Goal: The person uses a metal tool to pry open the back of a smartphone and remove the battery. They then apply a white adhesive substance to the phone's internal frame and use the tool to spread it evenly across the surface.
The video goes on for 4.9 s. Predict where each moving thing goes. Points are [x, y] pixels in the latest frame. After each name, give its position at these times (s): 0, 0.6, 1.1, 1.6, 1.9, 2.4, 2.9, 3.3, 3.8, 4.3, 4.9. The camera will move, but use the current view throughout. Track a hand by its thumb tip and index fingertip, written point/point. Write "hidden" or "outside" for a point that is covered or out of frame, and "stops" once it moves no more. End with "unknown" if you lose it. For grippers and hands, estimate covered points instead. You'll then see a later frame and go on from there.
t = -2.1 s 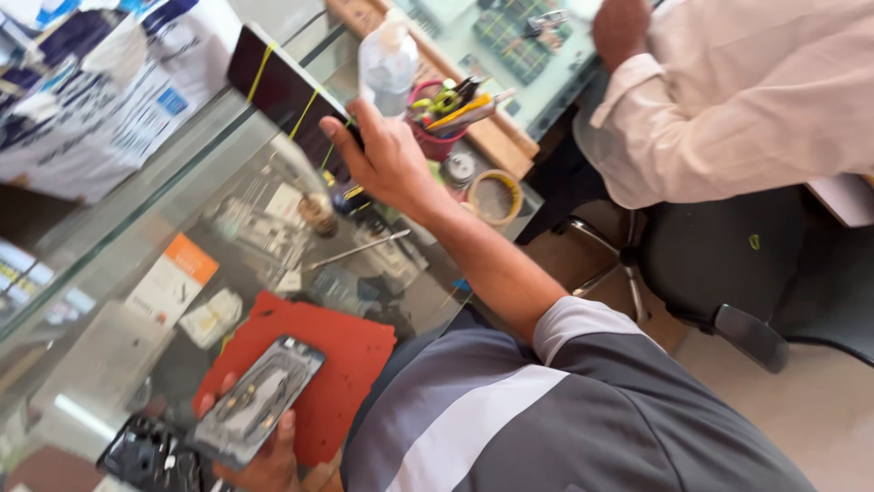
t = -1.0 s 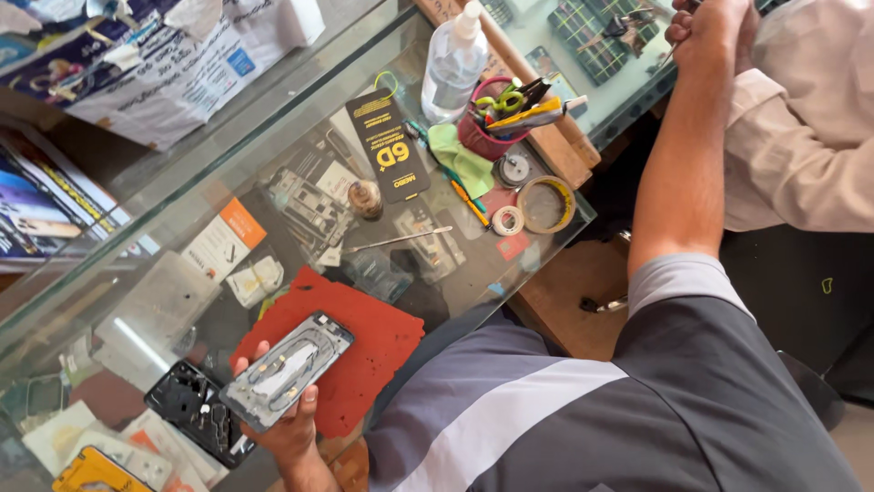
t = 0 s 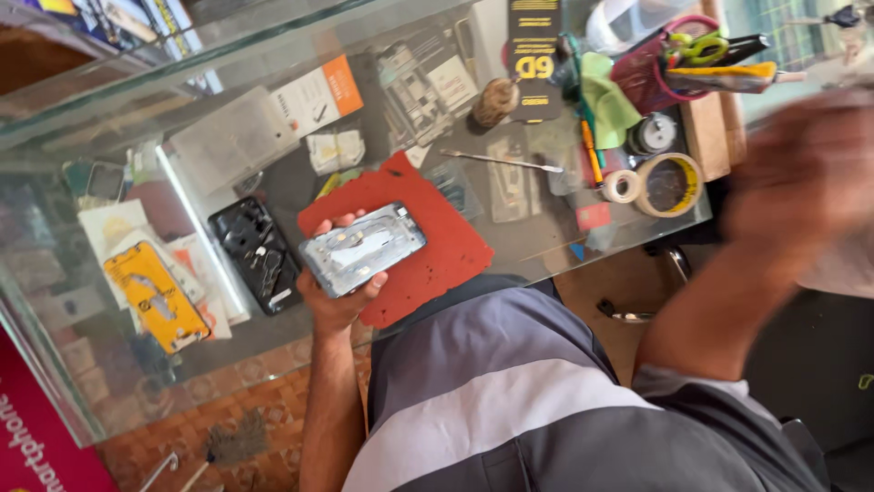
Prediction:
silver-gray smartphone frame: [363, 249] [378, 254] [390, 259] [385, 260] [384, 257] stops
metal tweezers: hidden [490, 215] [496, 247] [489, 262] [477, 261] [478, 259] [471, 256] [480, 255] [464, 248] [465, 247] [469, 254]
left hand: [384, 274]/[332, 222] [402, 279]/[352, 224] [416, 284]/[372, 236] [415, 280]/[370, 242] [413, 278]/[368, 241] [405, 275]/[366, 236] stops
right hand: [744, 140]/[725, 120] [469, 208]/[466, 202] [475, 236]/[476, 228] [470, 251]/[469, 244] [459, 247]/[457, 238] [459, 245]/[459, 239] [454, 242]/[453, 236] [461, 239]/[463, 238] [446, 234]/[444, 224] [445, 231]/[443, 222] [445, 229]/[454, 233]

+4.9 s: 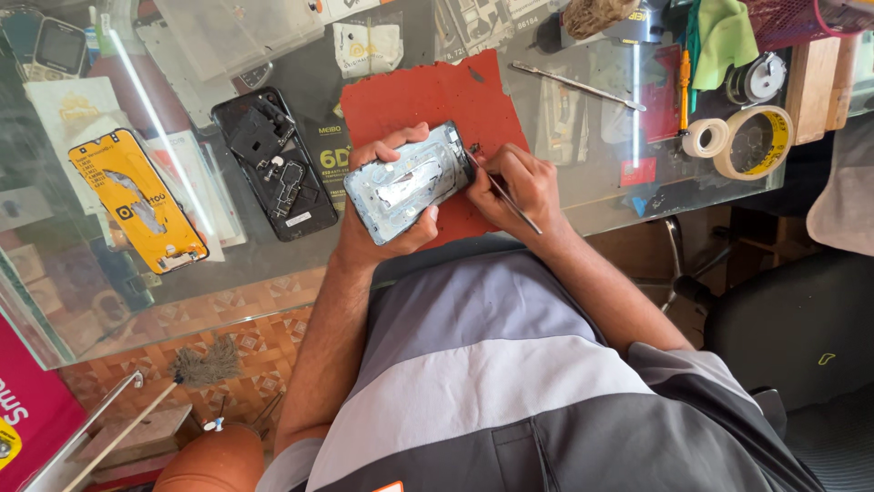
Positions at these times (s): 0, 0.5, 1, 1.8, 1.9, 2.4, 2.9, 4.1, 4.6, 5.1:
silver-gray smartphone frame: [408, 183] [411, 183] [409, 184] [415, 207] [424, 210] [435, 222] [435, 243] [443, 258] [458, 260] [446, 259]
metal tweezers: [504, 195] [499, 182] [516, 198] [518, 185] [516, 183] [507, 200] [513, 213] [525, 216] [516, 218] [532, 211]
left hand: [432, 209]/[393, 157] [455, 204]/[397, 160] [448, 206]/[396, 160] [457, 223]/[419, 173] [465, 225]/[417, 188] [469, 238]/[428, 205] [474, 259]/[434, 219] [482, 264]/[435, 245] [487, 259]/[456, 248] [487, 260]/[437, 253]
right hand: [481, 163]/[492, 169] [475, 160]/[479, 154] [490, 175]/[500, 179] [485, 173]/[488, 159] [482, 171]/[487, 161] [486, 183]/[491, 169] [491, 199]/[495, 184] [490, 199]/[499, 188] [490, 201]/[502, 192] [501, 194]/[514, 185]

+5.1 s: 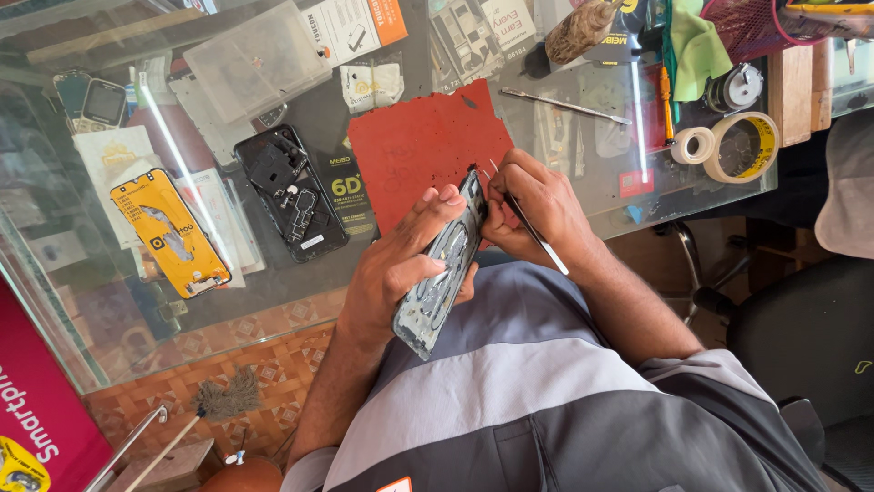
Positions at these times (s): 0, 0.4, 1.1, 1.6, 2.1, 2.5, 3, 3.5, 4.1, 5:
silver-gray smartphone frame: [442, 265] [407, 266] [443, 276] [403, 212] [397, 198] [395, 198] [396, 194] stops
metal tweezers: [524, 220] [557, 220] [522, 240] [533, 193] [514, 217] [502, 216] [503, 213] [497, 205] [491, 202] [486, 207]
left hand: [483, 267]/[432, 258] [465, 268]/[405, 226] [483, 278]/[431, 267] [447, 233]/[387, 185] [434, 218]/[383, 177] [433, 217]/[380, 178] [436, 213]/[381, 174] stops
right hand: [495, 207]/[506, 196] [508, 177]/[524, 184] [495, 222]/[500, 211] [503, 179]/[494, 144] [492, 198]/[491, 191] [478, 202]/[477, 186] [479, 193]/[488, 194] [474, 186]/[482, 185] [468, 179]/[476, 178] [465, 178]/[469, 176]

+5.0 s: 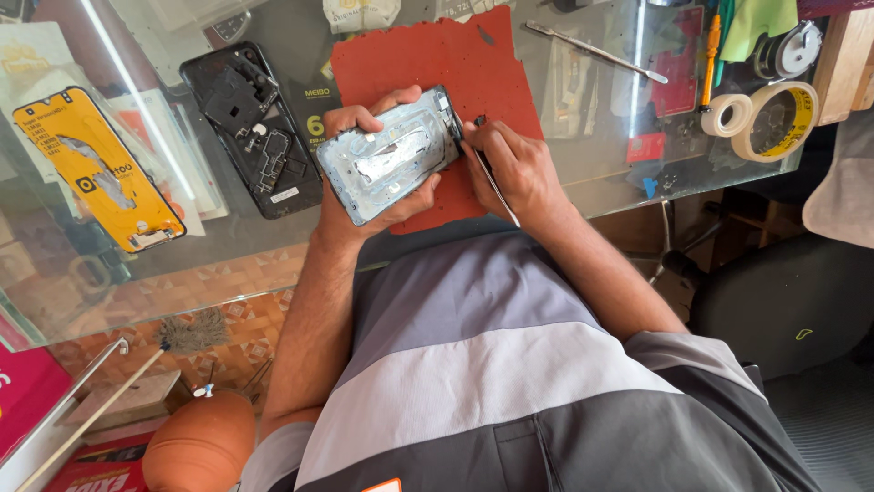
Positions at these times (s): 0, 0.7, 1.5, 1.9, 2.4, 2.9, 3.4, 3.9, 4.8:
metal tweezers: [490, 179] [491, 164] [482, 161] [490, 154] [484, 154] [492, 170] [494, 186] [510, 197] [497, 181]
right hand: [468, 142]/[474, 141] [464, 131]/[474, 131] [459, 131]/[467, 127] [459, 121]/[473, 121] [459, 127]/[471, 127] [462, 138]/[470, 134] [470, 159]/[479, 158] [479, 173]/[493, 175] [470, 155]/[482, 156]

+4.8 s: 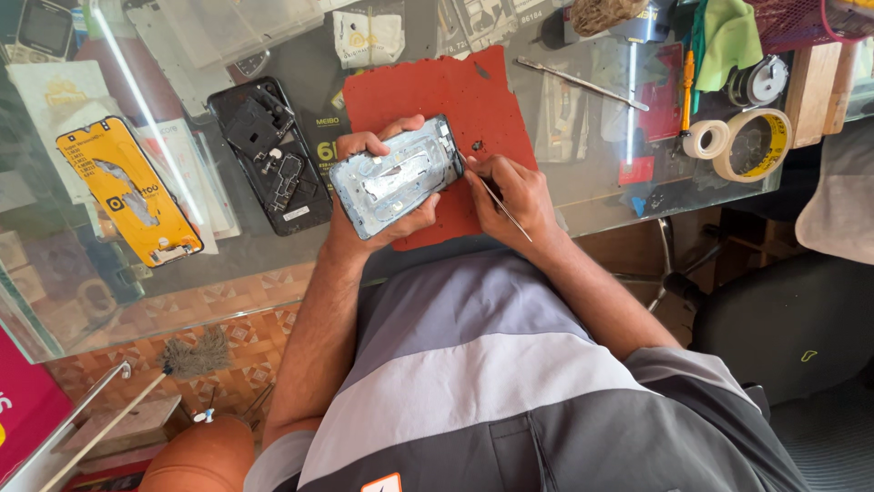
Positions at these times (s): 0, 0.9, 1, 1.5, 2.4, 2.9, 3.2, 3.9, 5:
silver-gray smartphone frame: [396, 176] [395, 179] [396, 179] [393, 179] [390, 160] [418, 175] [418, 174] [419, 170] [419, 147]
metal tweezers: [496, 200] [492, 194] [491, 198] [488, 204] [522, 166] [489, 105] [468, 88] [471, 104] [515, 234]
left hand: [436, 202]/[385, 154] [436, 201]/[385, 154] [436, 201]/[384, 153] [434, 201]/[383, 154] [391, 143]/[380, 108] [421, 132]/[406, 113] [421, 132]/[405, 112] [422, 129]/[408, 112] [414, 103]/[402, 93]
right hand: [470, 176]/[482, 177] [465, 170]/[475, 168] [463, 169]/[473, 166] [461, 170]/[465, 168] [485, 152]/[491, 135] [455, 102]/[458, 93] [444, 96]/[441, 86] [450, 114]/[454, 112] [498, 228]/[503, 201]

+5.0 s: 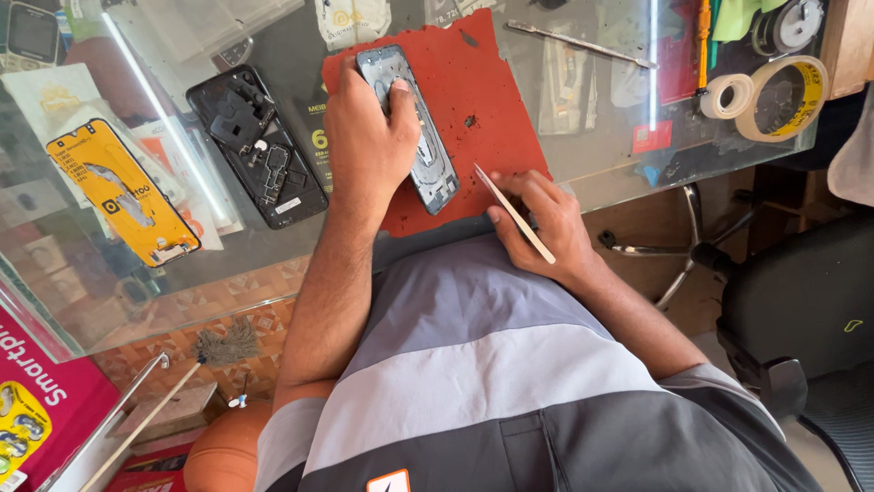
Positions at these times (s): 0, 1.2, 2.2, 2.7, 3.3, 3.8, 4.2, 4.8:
right hand: [496, 210]/[500, 180] [493, 206]/[501, 201] [491, 203]/[505, 205] [484, 200]/[501, 202] [487, 197]/[502, 200] [490, 197]/[506, 202] [484, 197]/[500, 200] [500, 181]/[508, 180]

